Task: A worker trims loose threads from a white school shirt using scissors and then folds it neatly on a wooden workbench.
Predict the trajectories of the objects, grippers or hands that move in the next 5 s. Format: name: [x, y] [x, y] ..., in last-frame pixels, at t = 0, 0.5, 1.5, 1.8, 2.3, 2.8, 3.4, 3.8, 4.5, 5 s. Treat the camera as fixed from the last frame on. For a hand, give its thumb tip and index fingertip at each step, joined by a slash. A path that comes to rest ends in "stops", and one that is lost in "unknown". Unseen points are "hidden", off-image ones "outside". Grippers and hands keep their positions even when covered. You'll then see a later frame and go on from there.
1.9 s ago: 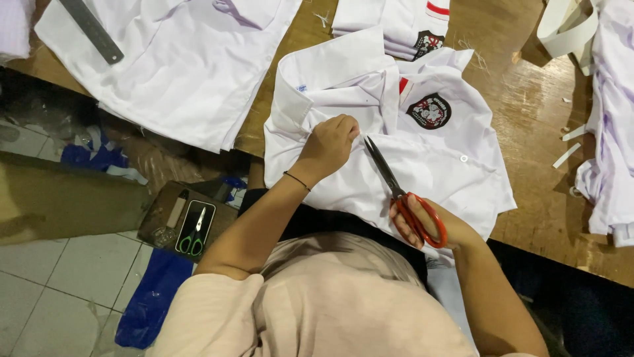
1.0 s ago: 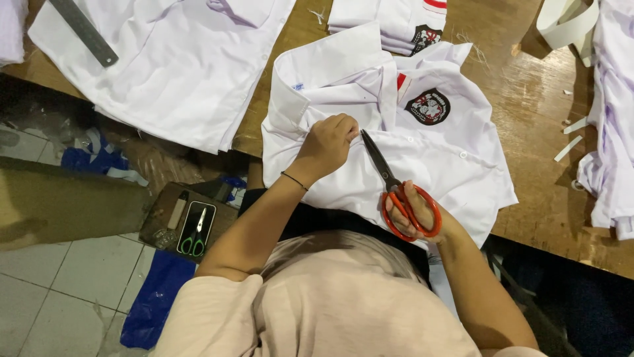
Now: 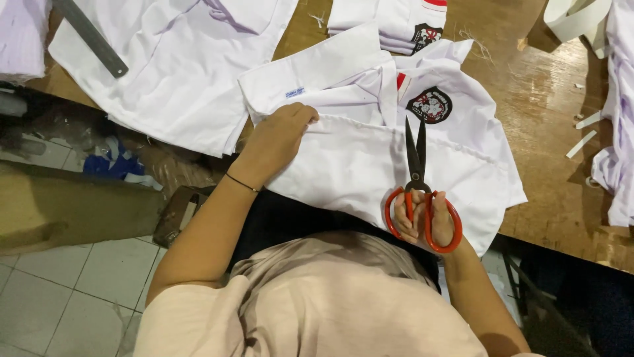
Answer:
red-handled scissors: [418, 185] [415, 186] [381, 185] [373, 160] [364, 142] [360, 159] [354, 151] [355, 150] [398, 156] [412, 174]
left hand: [303, 128]/[312, 121] [317, 121]/[316, 109] [313, 116]/[309, 114] [307, 117]/[305, 117] [294, 112]/[295, 115] [293, 109]/[294, 113] [291, 110]/[293, 113] [293, 112]/[295, 115] [316, 139]/[315, 134] [264, 125]/[265, 101]
right hand: [445, 191]/[395, 203] [438, 190]/[392, 204] [366, 215]/[387, 191] [370, 182]/[387, 163] [371, 163]/[385, 145] [353, 159]/[381, 188] [354, 144]/[358, 178] [354, 143]/[357, 176] [428, 154]/[386, 179] [440, 181]/[393, 194]

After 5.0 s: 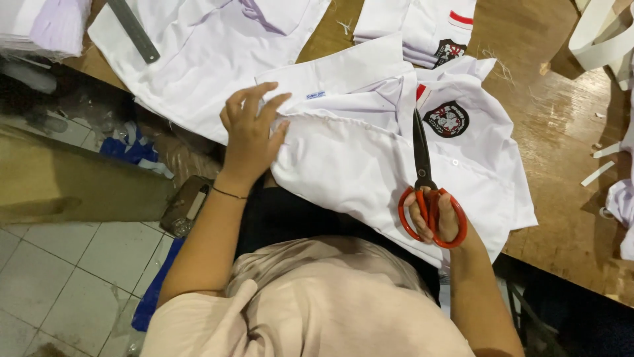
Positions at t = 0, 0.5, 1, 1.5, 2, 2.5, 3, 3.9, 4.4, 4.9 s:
red-handled scissors: [425, 183] [418, 189] [401, 190] [367, 175] [353, 159] [360, 157] [356, 152] [384, 136] [388, 172] [376, 182]
left hand: [285, 120]/[289, 97] [277, 114]/[275, 116] [296, 110]/[297, 113] [287, 113]/[289, 120] [278, 121]/[280, 127] [283, 124]/[284, 132] [284, 129]/[288, 134] [241, 119]/[253, 129] [274, 128]/[275, 126] [270, 114]/[270, 118]
right hand: [453, 193]/[404, 201] [433, 200]/[398, 206] [410, 201]/[383, 208] [374, 207]/[377, 181] [355, 191]/[370, 165] [364, 184]/[377, 157] [363, 176]/[375, 150] [381, 162]/[390, 148] [394, 196]/[375, 187] [369, 203]/[368, 190]

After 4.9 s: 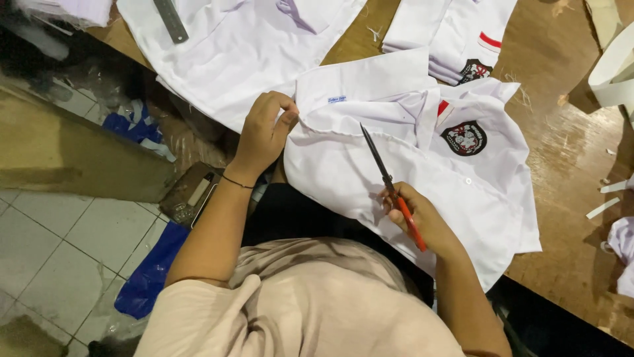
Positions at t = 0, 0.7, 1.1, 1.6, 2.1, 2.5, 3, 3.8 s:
red-handled scissors: [392, 190] [426, 160] [427, 161] [431, 159] [471, 186] [463, 196] [466, 201] [574, 200]
white school shirt with badge: [414, 164] [419, 165] [417, 166] [417, 165] [423, 162] [422, 164] [430, 164] [427, 166]
left hand: [298, 110]/[296, 114] [346, 123]/[350, 127] [356, 129]/[359, 130] [357, 127]/[361, 130] [348, 135]/[342, 136] [358, 130]/[360, 123] [367, 108]/[361, 111] [344, 121]/[314, 87]
right hand: [385, 211]/[382, 197] [427, 174]/[454, 164] [434, 177]/[459, 169] [438, 177]/[461, 168] [468, 203]/[456, 188] [457, 210]/[443, 206] [461, 214]/[447, 214] [565, 213]/[573, 231]

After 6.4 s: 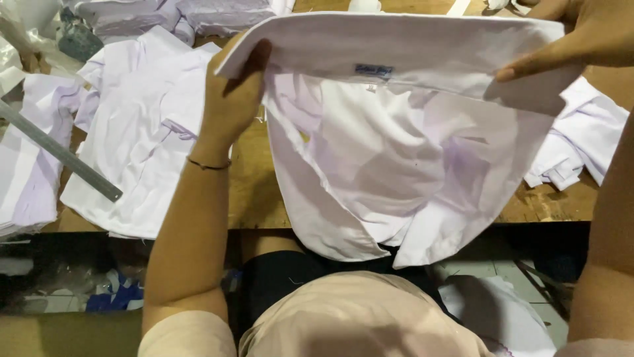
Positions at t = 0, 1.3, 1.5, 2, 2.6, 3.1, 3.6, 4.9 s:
white school shirt with badge: [396, 134] [368, 132] [361, 140] [351, 152] [340, 175] [343, 185] [342, 206] [345, 216]
left hand: [265, 44]/[276, 38] [231, 71]/[218, 17] [231, 88]/[220, 45] [236, 125]/[228, 89] [242, 128]/[235, 130] [249, 142]/[249, 145] [254, 148]/[253, 147] [323, 155]/[321, 162]
right hand: [506, 77]/[509, 74] [511, 53]/[522, 8] [509, 48]/[505, 45] [473, 90]/[480, 75] [444, 114]/[450, 109] [441, 128]/[449, 129] [423, 128]/[427, 123] [342, 157]/[353, 161]

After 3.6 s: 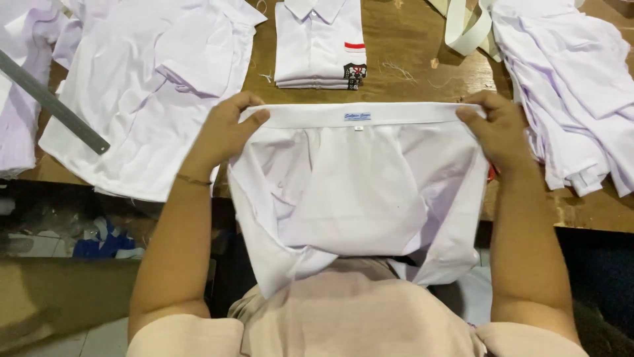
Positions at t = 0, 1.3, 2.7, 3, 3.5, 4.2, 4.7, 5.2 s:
white school shirt with badge: [357, 188] [352, 195] [353, 192] [350, 169] [327, 163] [352, 162] [349, 166] [345, 173]
left hand: [266, 112]/[264, 110] [337, 127]/[334, 134] [368, 119]/[370, 112] [335, 78]/[343, 73] [261, 45]/[273, 34] [232, 126]/[242, 132] [234, 131]/[247, 114] [266, 101]/[268, 102]
right hand: [458, 110]/[464, 105] [356, 131]/[367, 136] [365, 113]/[385, 105] [397, 174]/[431, 111] [427, 209]/[429, 210] [486, 149]/[480, 144] [466, 181]/[486, 169] [479, 154]/[476, 170]

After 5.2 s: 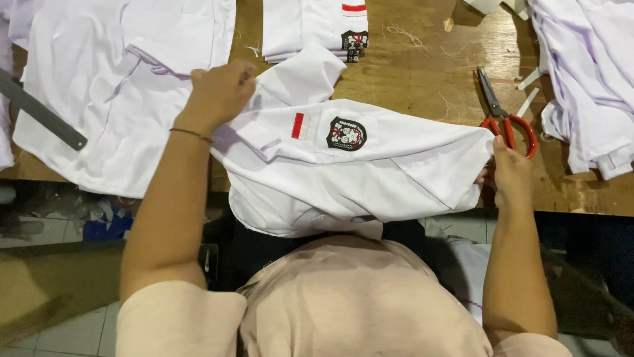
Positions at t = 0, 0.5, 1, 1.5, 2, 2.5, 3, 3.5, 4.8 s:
white school shirt with badge: [345, 159] [344, 154] [340, 159] [332, 176] [346, 163] [343, 156] [340, 159] [337, 161] [322, 164]
left hand: [251, 84]/[253, 85] [232, 63]/[226, 71] [230, 84]/[219, 99] [234, 110]/[227, 103] [228, 80]/[212, 94] [238, 90]/[233, 69] [199, 153]/[202, 142] [242, 197]/[227, 187] [245, 125]/[231, 89]
right hand: [495, 138]/[490, 156] [512, 146]/[503, 141] [501, 159]/[496, 150] [464, 190]/[463, 196] [507, 127]/[509, 131] [483, 104]/[490, 96] [419, 168]/[421, 159] [339, 248]/[330, 237] [371, 52]/[349, 43]

